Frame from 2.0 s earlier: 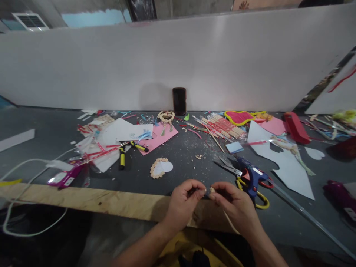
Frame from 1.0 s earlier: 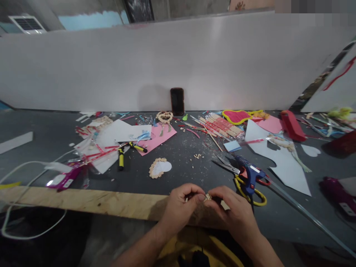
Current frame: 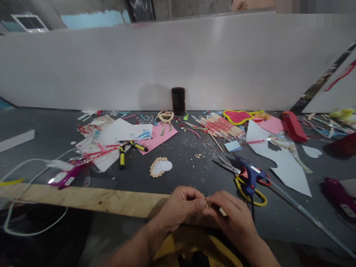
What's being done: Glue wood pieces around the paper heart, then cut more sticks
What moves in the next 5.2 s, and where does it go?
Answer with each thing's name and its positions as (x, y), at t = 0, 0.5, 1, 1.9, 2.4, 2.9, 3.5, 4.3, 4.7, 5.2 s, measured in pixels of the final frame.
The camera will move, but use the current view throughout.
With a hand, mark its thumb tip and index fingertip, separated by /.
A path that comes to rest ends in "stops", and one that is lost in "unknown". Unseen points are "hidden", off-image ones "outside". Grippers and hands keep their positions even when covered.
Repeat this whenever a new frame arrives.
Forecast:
small flower-shaped cluster of wood pieces: (208, 203) (209, 201) (207, 201) (204, 199) (185, 180) (204, 201) (205, 200) (207, 210) (208, 206) (207, 206)
left hand: (208, 202)/(207, 207) (206, 200)/(207, 203) (207, 199)/(207, 201) (205, 198)/(206, 199) (185, 180)/(186, 183) (204, 201)/(203, 202) (206, 198)/(202, 203) (206, 207)/(206, 209) (206, 204)/(205, 206) (207, 203)/(205, 206)
right hand: (207, 209)/(207, 204) (214, 206)/(209, 201) (212, 204)/(206, 201) (211, 202)/(207, 202) (255, 202)/(258, 219) (210, 205)/(204, 195) (210, 204)/(203, 193) (209, 211)/(203, 203) (209, 207)/(204, 201) (209, 206)/(203, 200)

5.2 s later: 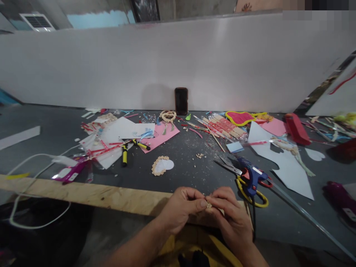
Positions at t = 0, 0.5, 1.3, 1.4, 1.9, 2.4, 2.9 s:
right hand: (211, 205)/(205, 199) (212, 205)/(207, 197) (213, 208)/(205, 199) (212, 208)/(205, 200) (213, 210)/(206, 206) (210, 209)/(205, 203) (212, 205)/(208, 198)

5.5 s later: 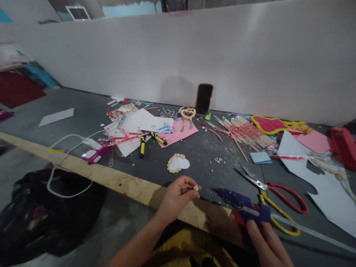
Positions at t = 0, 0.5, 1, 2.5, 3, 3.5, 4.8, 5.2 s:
blue hot glue gun: (247, 208) hidden hidden (264, 193) (262, 190) (255, 189) stops
small flower-shaped cluster of wood pieces: (196, 188) (197, 188) (199, 192) (195, 188) (199, 193) (197, 188) (185, 156) (185, 156)
left hand: (198, 191)/(195, 185) (196, 191)/(197, 187) (198, 195)/(200, 192) (194, 192)/(193, 183) (198, 195)/(196, 192) (191, 190)/(193, 184) (179, 164)/(181, 150) (176, 161)/(179, 151)

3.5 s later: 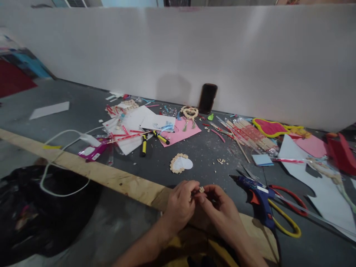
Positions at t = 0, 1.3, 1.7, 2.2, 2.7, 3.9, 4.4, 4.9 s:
small flower-shaped cluster of wood pieces: (201, 190) (187, 156) (186, 155) (186, 155) (186, 155) (187, 156) stops
left hand: (197, 191)/(199, 185) (183, 165)/(185, 151) (180, 161)/(183, 152) (179, 159)/(183, 153) (179, 159)/(183, 153) (181, 173)/(185, 161) stops
right hand: (201, 195)/(201, 192) (192, 158)/(192, 159) (193, 159)/(192, 156) (192, 158)/(190, 158) (191, 159)/(190, 157) (192, 158)/(189, 157) (192, 157)/(189, 158) (194, 160)/(193, 155)

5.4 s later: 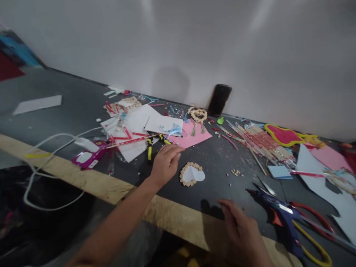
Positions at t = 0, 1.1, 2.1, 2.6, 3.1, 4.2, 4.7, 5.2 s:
blue hot glue gun: (281, 211) (281, 211) (299, 218) (299, 231) (287, 225) (286, 228) (291, 231) (308, 215)
tiny cut wood piece: hidden hidden hidden (249, 200) (240, 198) (244, 201) (244, 201) (240, 202)
left hand: (180, 154)/(186, 151) (233, 181)/(229, 177) (236, 179)/(234, 181) (253, 205)/(246, 204) (243, 200)/(237, 195) (248, 202)/(241, 197) (248, 202)/(241, 199) (242, 201)/(236, 198)
right hand: (225, 208)/(217, 202) (303, 244)/(302, 233) (317, 243)/(304, 234) (321, 255)/(298, 241) (293, 243)/(276, 226) (290, 247)/(276, 235) (295, 249)/(281, 239) (317, 223)/(299, 218)

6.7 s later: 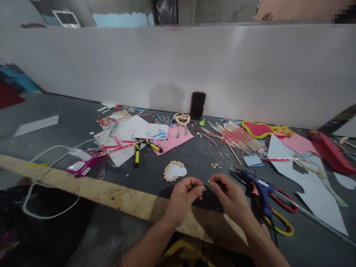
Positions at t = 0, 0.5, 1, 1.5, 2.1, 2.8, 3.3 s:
tiny cut wood piece: (204, 187) (218, 196) (221, 199) (221, 198) (208, 186) (206, 184) (206, 184)
tiny cut wood piece: (209, 181) (220, 196) (223, 199) (223, 199) (209, 187) (207, 185) (207, 185)
left hand: (202, 186)/(202, 185) (219, 196)/(217, 195) (221, 199)/(221, 197) (220, 199)/(220, 200) (206, 185)/(208, 187) (201, 180)/(202, 180) (210, 167)/(211, 166)
right hand: (211, 181)/(209, 183) (223, 198)/(220, 199) (227, 200)/(223, 201) (227, 200)/(223, 202) (259, 200)/(258, 193) (260, 200)/(266, 193) (263, 206)/(261, 204)

